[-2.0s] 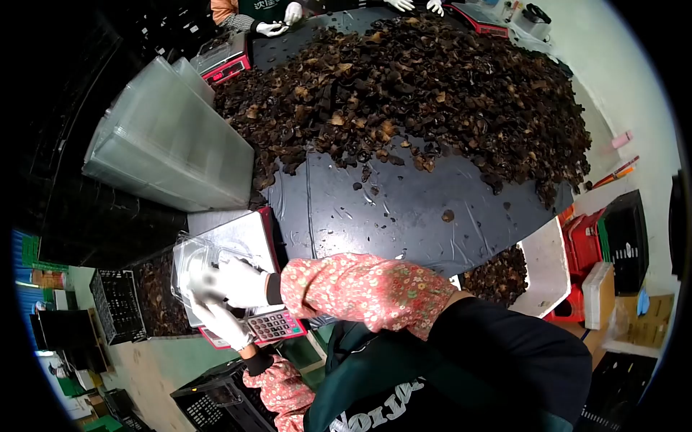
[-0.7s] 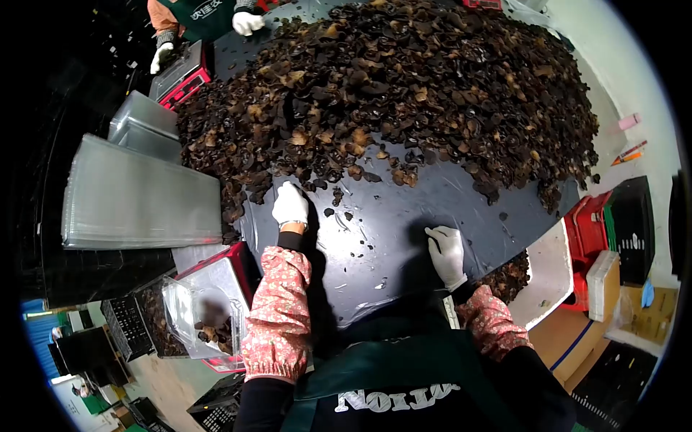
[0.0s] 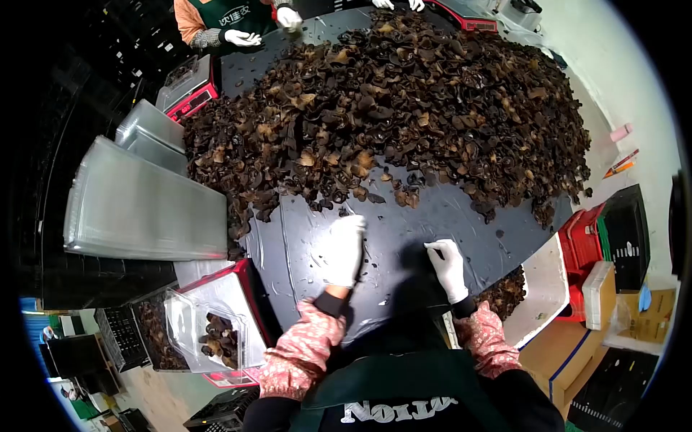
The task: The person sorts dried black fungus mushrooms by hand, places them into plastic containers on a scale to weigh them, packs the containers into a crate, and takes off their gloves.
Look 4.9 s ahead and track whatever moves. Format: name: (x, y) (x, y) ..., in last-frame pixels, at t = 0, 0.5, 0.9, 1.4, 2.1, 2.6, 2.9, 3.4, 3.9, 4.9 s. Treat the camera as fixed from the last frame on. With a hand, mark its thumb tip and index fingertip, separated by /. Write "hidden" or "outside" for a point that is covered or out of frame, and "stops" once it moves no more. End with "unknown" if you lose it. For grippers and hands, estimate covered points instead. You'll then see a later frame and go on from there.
handful of dried black fungus: hidden (326, 166) (330, 215) (347, 257) (336, 257) (336, 257) (336, 257) (336, 257) (352, 254) (351, 267)
left hand: (357, 225)/(361, 221) (321, 162)/(305, 144) (324, 217)/(322, 194) (352, 280)/(345, 257) (330, 284)/(323, 265) (322, 284)/(296, 268) (325, 282)/(302, 264) (323, 281)/(303, 264) (342, 263)/(330, 243) (335, 269)/(323, 252)
right hand: (429, 249)/(429, 244) (351, 159)/(341, 138) (336, 218)/(331, 200) (413, 207)/(412, 191) (373, 188)/(375, 177) (338, 172)/(339, 167) (301, 161)/(314, 153) (352, 193)/(350, 194) (502, 297)/(504, 285) (479, 277)/(483, 271)

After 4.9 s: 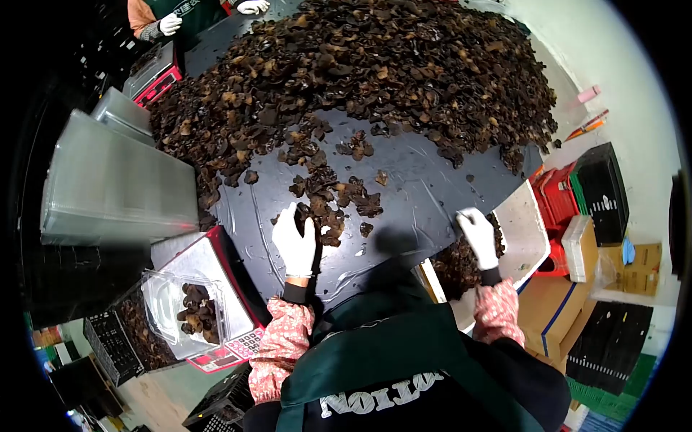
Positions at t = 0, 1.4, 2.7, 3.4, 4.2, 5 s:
handful of dried black fungus: (325, 218) (290, 235) (290, 241) (194, 319) (202, 308) (202, 308)
small bunch of brown fungus pieces: hidden hidden hidden hidden (294, 226) (317, 199)
left hand: (310, 221)/(296, 205) (259, 262)/(254, 253) (280, 265)/(266, 252) (186, 326)/(173, 321) (247, 210)/(231, 202) (281, 237)/(255, 224)
right hand: (457, 218)/(460, 212) (326, 241)/(316, 210) (277, 226)/(280, 225) (195, 332)/(183, 323) (312, 190)/(302, 189) (318, 189)/(319, 192)

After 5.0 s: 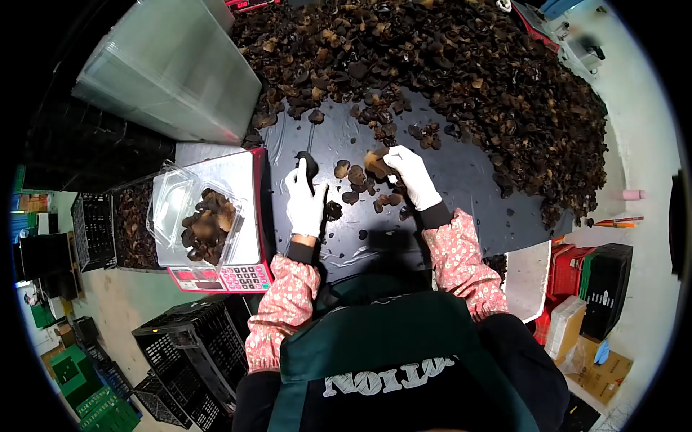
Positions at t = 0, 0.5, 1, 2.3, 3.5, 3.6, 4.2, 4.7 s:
small bunch of brown fungus pieces: (378, 164) (366, 176) (213, 206) (206, 203) (425, 208) (462, 231) hidden hidden
few dried black fungus pieces: hidden hidden hidden hidden hidden hidden (363, 180) (340, 168)
left hand: (325, 185)/(305, 162) (316, 165)/(305, 161) (189, 262)/(170, 251) (177, 245)/(171, 236) (222, 204)/(215, 182) (229, 200)/(222, 181) (329, 218)/(328, 210) (260, 260)/(251, 246)
right hand: (385, 155)/(384, 159) (374, 167)/(370, 167) (211, 194)/(209, 194) (220, 203)/(219, 193) (445, 214)/(434, 198) (471, 232)/(463, 216) (386, 197)/(385, 174) (334, 169)/(334, 161)

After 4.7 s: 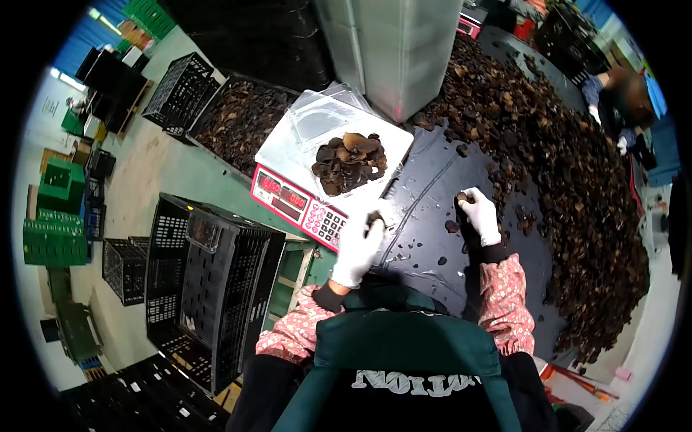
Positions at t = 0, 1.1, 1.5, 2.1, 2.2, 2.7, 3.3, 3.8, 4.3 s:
few dried black fungus pieces: (463, 201) (423, 172) (422, 198) (327, 151) (336, 155) (328, 160) hidden hidden hidden
left hand: (376, 221)/(379, 205) (334, 177)/(321, 147) (419, 216)/(416, 193) (336, 149)/(322, 135) (344, 155)/(329, 139) (426, 231)/(428, 211) (392, 232)/(394, 219) (425, 241)/(428, 236) (462, 227)/(463, 209)
right hand: (459, 198)/(461, 193) (423, 144)/(408, 146) (453, 179)/(423, 170) (440, 210)/(429, 198) (438, 215)/(425, 205) (436, 218)/(425, 206) (406, 233)/(410, 234) (519, 269)/(521, 267) (471, 276)/(478, 267)

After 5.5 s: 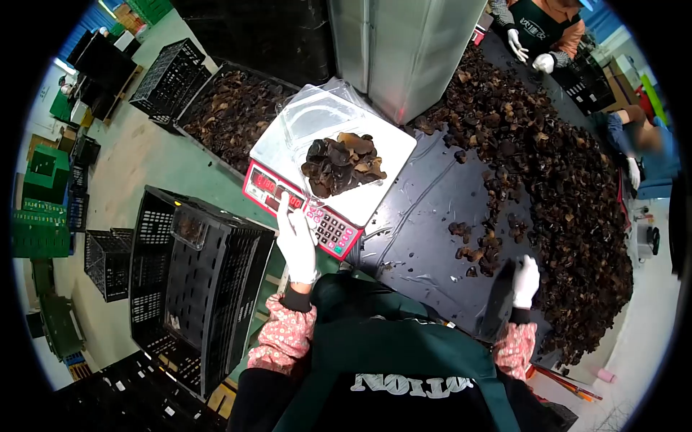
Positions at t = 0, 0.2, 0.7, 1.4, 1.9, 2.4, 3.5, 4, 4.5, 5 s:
clear plastic clamshell container: (333, 151) (334, 149) (336, 147) (344, 161) (345, 167) (342, 167) (170, 279) hidden hidden hidden
left hand: (300, 213)/(284, 192) (310, 195)/(298, 179) (304, 193)/(303, 176) (307, 195)/(314, 186) (313, 201)/(311, 183) (285, 209)/(286, 194) (160, 281)/(163, 279) (149, 215)/(139, 215) outside outside
right hand: (518, 266)/(523, 257) (498, 198)/(503, 188) (376, 80)/(364, 88) (386, 173)/(383, 162) (391, 175)/(382, 161) (397, 194)/(394, 173) (285, 260)/(275, 251) (344, 248)/(337, 243) (417, 288)/(421, 279) (452, 321)/(454, 313)

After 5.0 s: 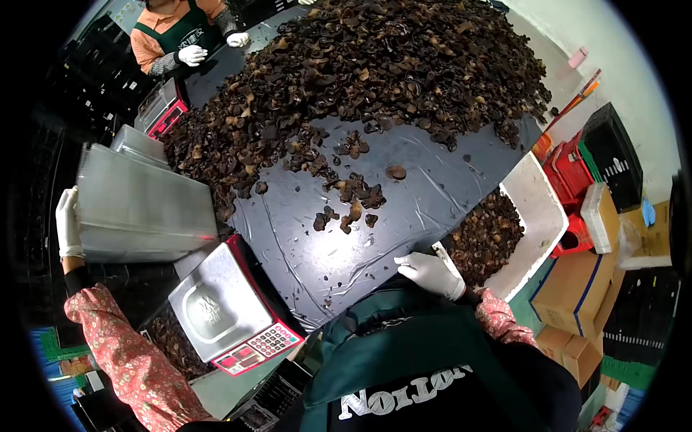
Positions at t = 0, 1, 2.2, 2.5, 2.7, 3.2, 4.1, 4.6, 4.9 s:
small bunch of dark fungus pieces: hidden (322, 220) (307, 234) (305, 232) (304, 229) (281, 245) (288, 273) (305, 247) (297, 271)
left hand: (71, 183)/(78, 188) (257, 305)/(245, 300) (300, 241)/(297, 229) (300, 240)/(292, 233) (307, 230)/(292, 221) (271, 243)/(272, 234) (286, 267)/(277, 253) (309, 244)/(299, 248) (300, 265)/(281, 255)
right hand: (402, 271)/(398, 261) (293, 166)/(291, 152) (326, 190)/(316, 181) (354, 166)/(355, 167) (350, 188)/(351, 187) (354, 185)/(345, 180) (377, 199)/(375, 188) (355, 241)/(342, 211) (369, 222)/(360, 212)

